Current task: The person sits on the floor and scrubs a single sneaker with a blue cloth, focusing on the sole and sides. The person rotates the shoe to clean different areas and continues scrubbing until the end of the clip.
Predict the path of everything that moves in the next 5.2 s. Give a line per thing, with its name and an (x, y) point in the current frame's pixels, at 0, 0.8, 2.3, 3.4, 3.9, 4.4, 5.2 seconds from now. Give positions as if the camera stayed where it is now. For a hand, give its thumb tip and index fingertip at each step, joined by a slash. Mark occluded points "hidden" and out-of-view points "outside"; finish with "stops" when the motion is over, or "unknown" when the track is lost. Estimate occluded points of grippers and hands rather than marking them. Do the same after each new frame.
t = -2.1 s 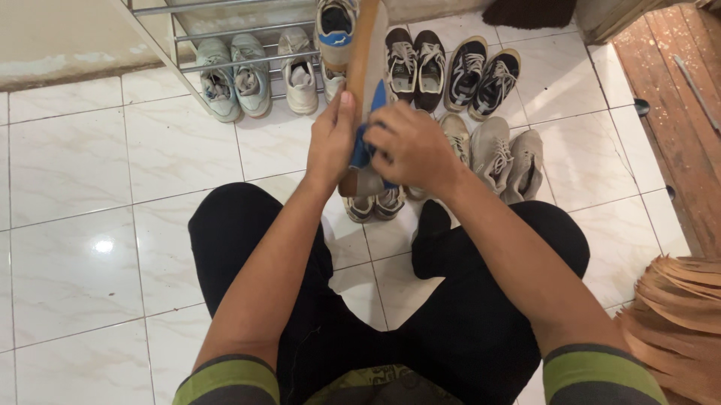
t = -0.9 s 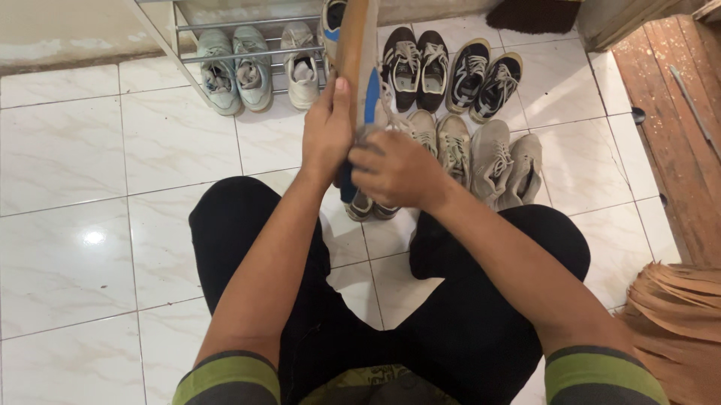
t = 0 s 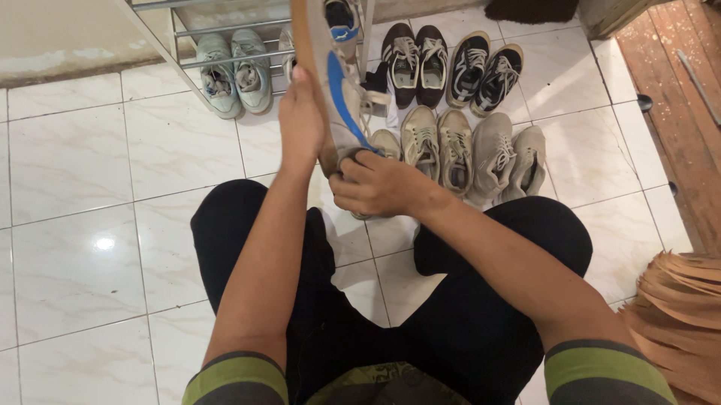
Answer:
grey sneaker with blue stripe and gum sole: (333, 88) (363, 94) (348, 91) (355, 104) (362, 69) (338, 92) (361, 108)
blue and grey cloth: (353, 164) (374, 120) (395, 131) (397, 100) (400, 100) (405, 78) (394, 55)
left hand: (298, 67)/(320, 88) (339, 85)/(351, 91) (329, 85)/(318, 74) (369, 111)/(318, 67) (385, 109)/(322, 80) (357, 90)/(323, 75) (347, 84)/(340, 95)
right hand: (348, 193)/(348, 190) (388, 124)/(388, 109) (396, 143)/(387, 125) (410, 119)/(414, 95) (389, 109)/(401, 105) (406, 87)/(419, 61) (389, 97)/(399, 65)

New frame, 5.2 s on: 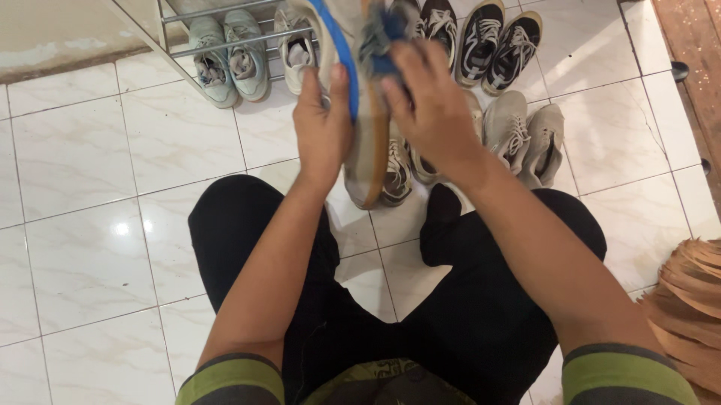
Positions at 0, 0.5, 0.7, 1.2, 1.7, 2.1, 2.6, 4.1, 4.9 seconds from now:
grey sneaker with blue stripe and gum sole: (358, 96) (387, 109) (368, 99) (384, 111) (339, 91) (380, 110) (363, 101) (385, 114) (377, 113)
blue and grey cloth: (390, 38) (428, 16) (390, 48) (432, 16) (356, 136) (413, 54) (384, 85) (429, 19) (402, 64)
left hand: (342, 71)/(337, 82) (384, 98)/(369, 91) (357, 83)/(343, 75) (378, 99)/(363, 85) (318, 71)/(318, 77) (375, 98)/(361, 90) (351, 84)/(341, 84) (375, 100)/(363, 97) (365, 94)/(360, 94)
right hand: (385, 84)/(396, 49) (431, 41)/(433, 0) (392, 93)/(390, 61) (428, 59)/(428, 24) (375, 163)/(356, 136) (421, 91)/(412, 60) (398, 125)/(387, 93) (433, 66)/(431, 35) (418, 93)/(408, 65)

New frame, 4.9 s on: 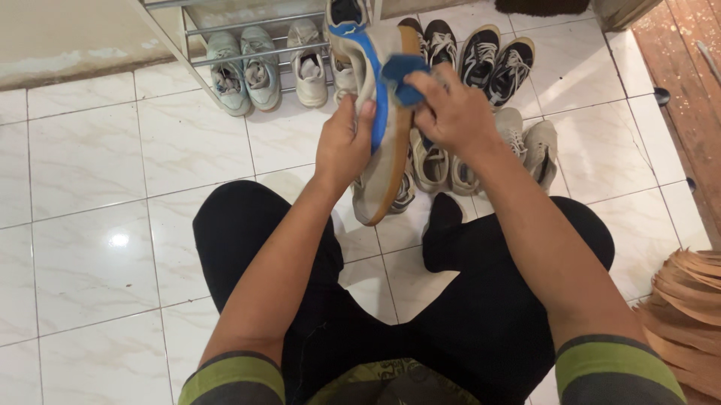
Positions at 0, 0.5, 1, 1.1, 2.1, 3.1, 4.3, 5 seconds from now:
grey sneaker with blue stripe and gum sole: (382, 121) (346, 102) (394, 127) (391, 127) (391, 127) (377, 122) (352, 109) (346, 103)
blue and grey cloth: (406, 77) (364, 148) (433, 45) (432, 45) (439, 48) (395, 101) (368, 159) (363, 184)
left hand: (371, 103)/(365, 104) (323, 76)/(323, 91) (385, 112)/(375, 108) (380, 109)/(370, 104) (381, 111)/(371, 112) (360, 95)/(354, 91) (334, 79)/(330, 85) (321, 72)/(319, 83)
right hand: (421, 104)/(412, 77) (388, 168)/(368, 147) (443, 79)/(442, 54) (438, 86)/(436, 56) (445, 85)/(443, 58) (411, 133)/(400, 104) (389, 179)/(372, 159) (392, 200)/(368, 184)

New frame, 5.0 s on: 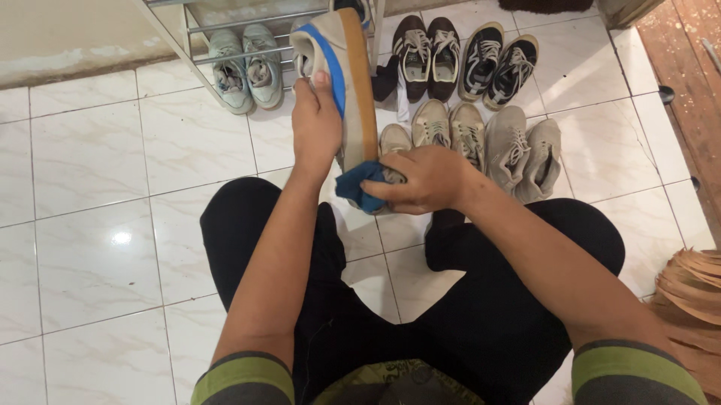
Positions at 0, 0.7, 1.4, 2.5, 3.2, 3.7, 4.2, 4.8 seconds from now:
grey sneaker with blue stripe and gum sole: (347, 104) (338, 100) (335, 86) (325, 118) (323, 109) (337, 121) (334, 128) (315, 127)
blue and grey cloth: (364, 185) (364, 152) (379, 111) (391, 93) (399, 102) (372, 93) (395, 94) (368, 96)
left hand: (322, 73)/(320, 84) (312, 74)/(308, 80) (305, 66)/(302, 77) (387, 144)/(353, 67) (387, 147)/(378, 85) (371, 134)/(331, 80) (396, 162)/(385, 96) (372, 131)/(333, 65)
right hand: (393, 201)/(368, 185) (389, 175)/(371, 151) (369, 167)/(384, 112) (382, 137)/(395, 89) (399, 99)/(401, 80) (368, 136)/(391, 91) (395, 86)/(401, 78) (368, 140)/(378, 91)

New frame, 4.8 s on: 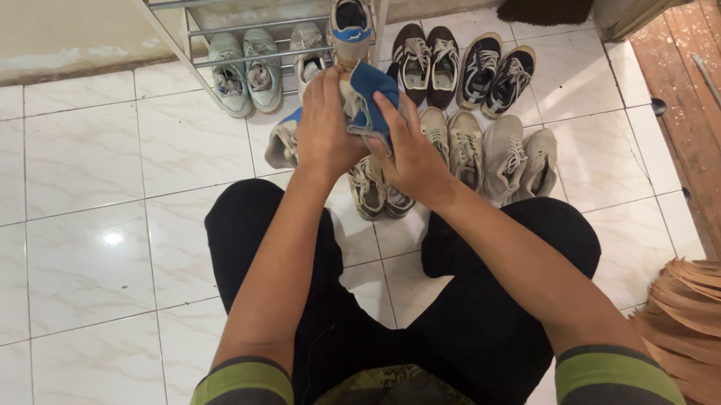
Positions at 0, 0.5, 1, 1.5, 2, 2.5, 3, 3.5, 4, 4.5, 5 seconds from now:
grey sneaker with blue stripe and gum sole: (318, 128) (326, 128) (359, 128) (353, 121) (367, 151) (350, 129) (362, 164) (353, 142) (363, 163) (357, 160) (385, 151)
blue and grey cloth: (372, 99) (388, 98) (391, 83) (389, 85) (380, 93) (379, 90) (361, 97) (379, 97) (372, 97) (377, 98) (396, 80)
left hand: (373, 134)/(337, 67) (386, 160)/(373, 91) (389, 161)/(372, 76) (336, 111)/(330, 79) (362, 98)/(369, 108) (291, 70)/(318, 106) (359, 97)/(366, 113) (319, 71)/(333, 111) (354, 90)/(362, 120) (336, 86)/(350, 116) (363, 88)/(357, 91)
right hand: (370, 142)/(381, 94) (393, 101)/(394, 83) (400, 101)/(395, 75) (396, 105)/(403, 76) (385, 108)/(388, 81) (381, 110)/(390, 82) (371, 121)/(374, 90) (385, 114)/(393, 98) (376, 113)/(381, 90) (379, 114)/(382, 99) (395, 84)/(405, 73)

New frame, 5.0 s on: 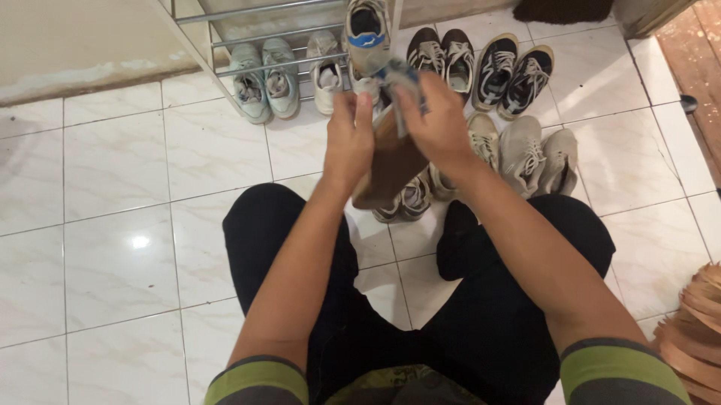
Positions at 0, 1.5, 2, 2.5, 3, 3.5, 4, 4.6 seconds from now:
grey sneaker with blue stripe and gum sole: (390, 155) (369, 131) (365, 130) (372, 150) (389, 129) (382, 99) (348, 83) (384, 91)
blue and grey cloth: (399, 85) (403, 86) (407, 84) (392, 96) (414, 60) (406, 72) (370, 118) (408, 52)
left hand: (366, 94)/(361, 97) (392, 155)/(351, 120) (386, 151)/(347, 120) (371, 128)/(349, 131) (380, 125)/(368, 129) (377, 124)/(364, 121) (342, 103)/(331, 107) (383, 113)/(371, 111)
right hand: (398, 89)/(408, 79) (398, 111)/(396, 90) (396, 118)/(390, 93) (410, 88)/(415, 63) (406, 100)/(406, 64) (401, 104)/(394, 81) (372, 152)/(364, 125) (402, 83)/(402, 57)

